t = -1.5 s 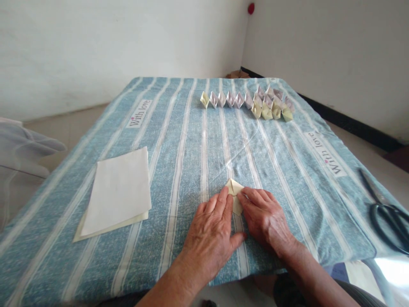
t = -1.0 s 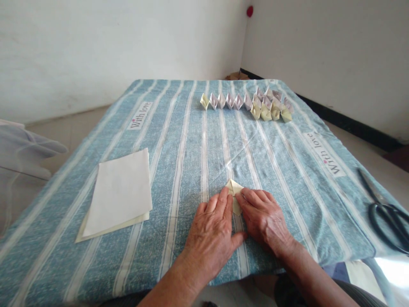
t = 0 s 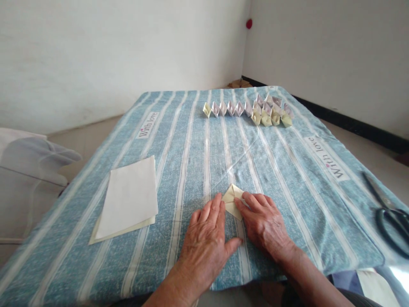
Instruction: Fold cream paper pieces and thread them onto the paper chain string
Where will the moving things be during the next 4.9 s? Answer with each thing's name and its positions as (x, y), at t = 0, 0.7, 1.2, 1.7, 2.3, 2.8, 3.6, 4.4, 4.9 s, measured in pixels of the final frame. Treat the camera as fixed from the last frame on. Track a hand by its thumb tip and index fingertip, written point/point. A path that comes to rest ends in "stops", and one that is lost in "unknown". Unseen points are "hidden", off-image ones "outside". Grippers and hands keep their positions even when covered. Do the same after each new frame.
left hand: (230, 236)/(224, 204) (241, 245)/(237, 207) (240, 241)/(236, 205) (242, 243)/(238, 203) (241, 236)/(241, 199) (246, 241)/(241, 201) (252, 240)/(242, 201) stops
right hand: (244, 212)/(234, 202) (244, 212)/(234, 204) (243, 211)/(234, 203) (242, 212)/(234, 205) (242, 210)/(235, 207) (245, 207)/(239, 209) (247, 206)/(237, 191) (242, 202)/(235, 189) (244, 195)/(239, 181)

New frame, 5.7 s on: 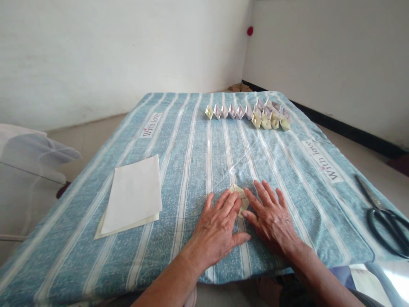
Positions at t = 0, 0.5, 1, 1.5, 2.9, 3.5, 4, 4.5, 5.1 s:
small folded cream paper: (239, 198) (238, 199) (236, 200) (234, 200) (241, 199) (241, 199) (241, 194) (239, 184) (241, 195)
left hand: (248, 235)/(243, 201) (248, 233)/(243, 200) (241, 233)/(238, 201) (230, 230)/(227, 204) (237, 211)/(244, 202) (238, 198)/(243, 193) (237, 189)/(240, 192) (246, 183)/(246, 181) (248, 195)/(246, 192)
right hand: (244, 211)/(245, 193) (239, 220)/(240, 197) (240, 216)/(241, 198) (239, 216)/(240, 197) (247, 210)/(247, 196) (256, 201)/(258, 199) (256, 200)/(256, 200) (249, 206)/(252, 188) (259, 207)/(249, 200)

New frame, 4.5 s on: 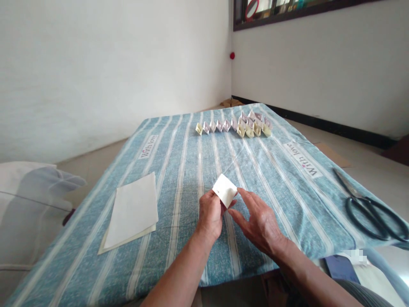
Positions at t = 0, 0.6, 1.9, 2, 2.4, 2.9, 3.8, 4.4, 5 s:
small folded cream paper: (224, 190) (227, 200) (230, 215) (230, 215) (227, 214) (226, 209) stops
left hand: (229, 188)/(231, 186) (232, 198)/(231, 196) (223, 228)/(229, 221) (223, 225)/(228, 223) (221, 223)/(225, 224) (219, 216)/(221, 220) (217, 209)/(216, 217) stops
right hand: (233, 208)/(236, 192) (244, 208)/(234, 204) (242, 217)/(234, 211) (242, 217)/(234, 212) (239, 219)/(232, 216) (238, 218)/(236, 215) (240, 208)/(240, 216) (240, 208)/(241, 215) (240, 208)/(238, 211)

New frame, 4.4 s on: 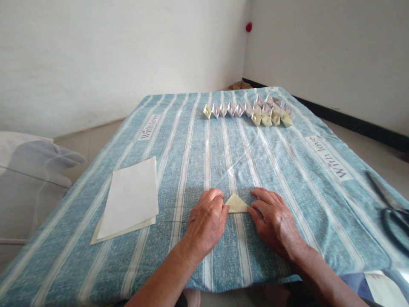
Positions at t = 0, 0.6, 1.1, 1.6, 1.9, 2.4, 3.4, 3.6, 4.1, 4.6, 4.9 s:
left hand: (225, 205)/(225, 213) (225, 205)/(225, 213) (225, 205)/(226, 211) (225, 205)/(225, 212) (219, 207)/(220, 215) (215, 210)/(216, 219) (210, 226)/(223, 212) (211, 225)/(221, 212) (220, 226)/(229, 209) (228, 222)/(238, 207) (228, 221)/(240, 207)
right hand: (252, 206)/(252, 214) (252, 207)/(249, 210) (238, 214)/(234, 201) (236, 215)/(234, 201) (236, 216)/(235, 201) (236, 216)/(235, 202) (236, 216)/(235, 201) stops

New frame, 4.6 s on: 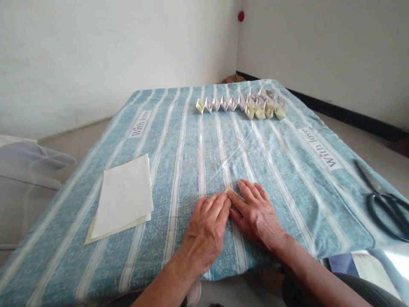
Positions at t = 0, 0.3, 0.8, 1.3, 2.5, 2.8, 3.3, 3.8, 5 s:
left hand: (222, 215)/(233, 200) (223, 214)/(235, 200) (221, 213)/(234, 201) (224, 213)/(233, 201) (224, 213)/(234, 202) (227, 213)/(235, 203) (216, 214)/(232, 201) (220, 217)/(231, 206) (211, 215)/(220, 206)
right hand: (231, 205)/(228, 193) (232, 206)/(230, 192) (248, 213)/(245, 206) (235, 219)/(235, 202) (244, 218)/(238, 204) (235, 221)/(229, 207) (235, 221)/(230, 206) (234, 222)/(229, 207) (233, 221)/(234, 204)

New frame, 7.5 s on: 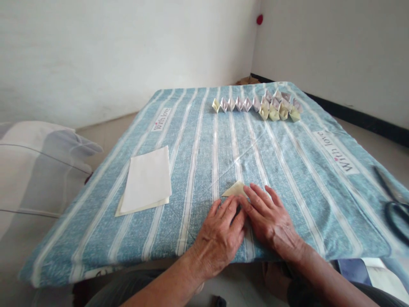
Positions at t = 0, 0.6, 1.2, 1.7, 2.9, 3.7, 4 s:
small folded cream paper: (236, 190) (235, 191) (236, 190) (236, 189) (240, 185) (259, 194) (259, 195)
left hand: (243, 224)/(248, 208) (238, 226)/(241, 211) (241, 227)/(240, 209) (240, 228)/(237, 201) (231, 187)/(229, 191) (260, 196)/(261, 195) (261, 193)/(261, 198)
right hand: (253, 211)/(239, 198) (250, 211)/(238, 200) (250, 212)/(239, 199) (250, 212)/(239, 199) (249, 200)/(245, 187) (262, 195)/(257, 198) (263, 197)/(258, 200)

